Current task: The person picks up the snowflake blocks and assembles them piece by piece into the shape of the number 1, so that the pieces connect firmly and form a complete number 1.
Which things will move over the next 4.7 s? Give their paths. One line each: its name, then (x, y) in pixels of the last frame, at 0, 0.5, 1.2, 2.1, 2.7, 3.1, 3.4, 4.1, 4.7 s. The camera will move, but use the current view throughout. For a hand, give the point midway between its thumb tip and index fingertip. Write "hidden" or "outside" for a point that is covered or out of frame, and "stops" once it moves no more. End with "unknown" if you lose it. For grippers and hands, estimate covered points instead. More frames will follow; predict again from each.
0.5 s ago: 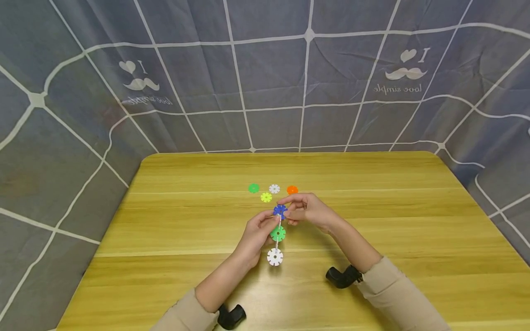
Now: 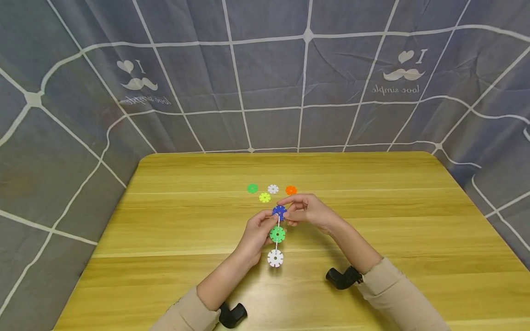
orange snowflake block: (291, 190) (291, 190) (291, 190) (291, 190) (294, 197) (286, 200) (283, 201) (282, 205) (281, 207)
right hand: (279, 211) (289, 204) (292, 190) (287, 192) (291, 195) (283, 196) (280, 198) (280, 201) (276, 201)

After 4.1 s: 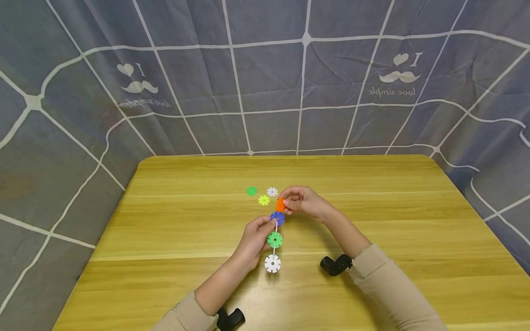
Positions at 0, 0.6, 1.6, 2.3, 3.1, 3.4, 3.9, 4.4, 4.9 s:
orange snowflake block: (281, 205) (279, 206) (278, 211) (279, 214) (279, 215) (278, 215) stops
right hand: (279, 203) (275, 202) (273, 207) (275, 208) (275, 209) (275, 209) (274, 211) (282, 202) (281, 192)

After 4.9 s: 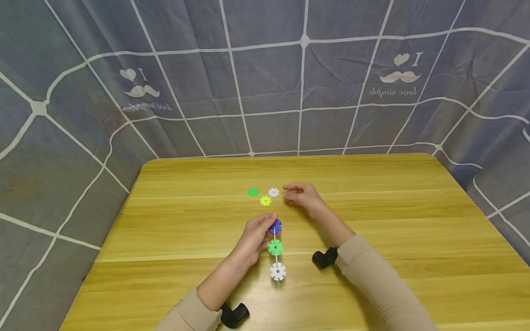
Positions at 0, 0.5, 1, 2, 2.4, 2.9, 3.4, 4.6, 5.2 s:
white snowflake block: (274, 192) (274, 192) (273, 191) (278, 198) (276, 201) (273, 208) (275, 211) stops
right hand: (282, 193) (274, 187) (270, 192) (275, 197) (273, 199) (271, 204) (272, 208) stops

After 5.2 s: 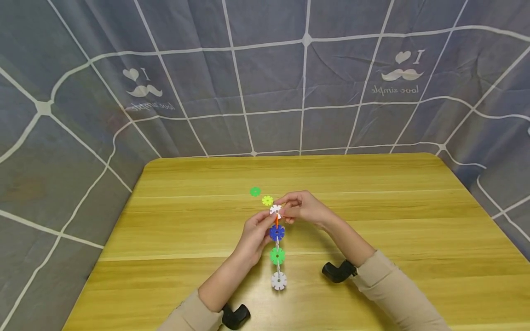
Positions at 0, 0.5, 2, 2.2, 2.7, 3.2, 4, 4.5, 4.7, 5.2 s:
yellow snowflake block: (267, 200) (267, 200) (268, 199) (268, 198) (269, 199) (270, 201) (280, 204) (278, 202) stops
right hand: (276, 209) (276, 207) (266, 199) (263, 200) (266, 201) (267, 203) (276, 204) stops

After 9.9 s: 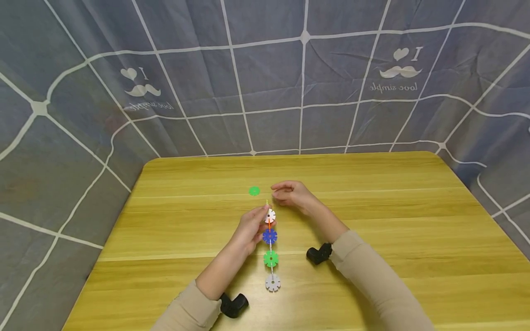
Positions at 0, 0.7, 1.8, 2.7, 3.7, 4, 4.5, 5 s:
white and green snowflake block chain: (271, 259) (263, 259) (259, 260) (263, 260) (270, 260) stops
blue snowflake block: (270, 236) (261, 237) (257, 237) (262, 236) (270, 237) stops
orange snowflake block: (270, 225) (262, 226) (257, 226) (263, 225) (270, 225) (268, 225) (272, 230) (272, 229)
white snowflake block: (270, 216) (261, 217) (256, 217) (262, 216) (271, 216) (270, 216) (275, 220) (274, 219)
yellow snowflake block: (267, 205) (260, 205) (254, 205) (261, 204) (270, 205) (269, 205) (274, 209) (273, 208)
green snowflake block: (254, 190) (254, 190) (254, 190) (264, 192) (271, 195) stops
left hand: (268, 207) (259, 208) (254, 208) (260, 208) (270, 208) stops
right hand: (270, 192) (254, 187) (251, 192) (261, 189) (268, 192) stops

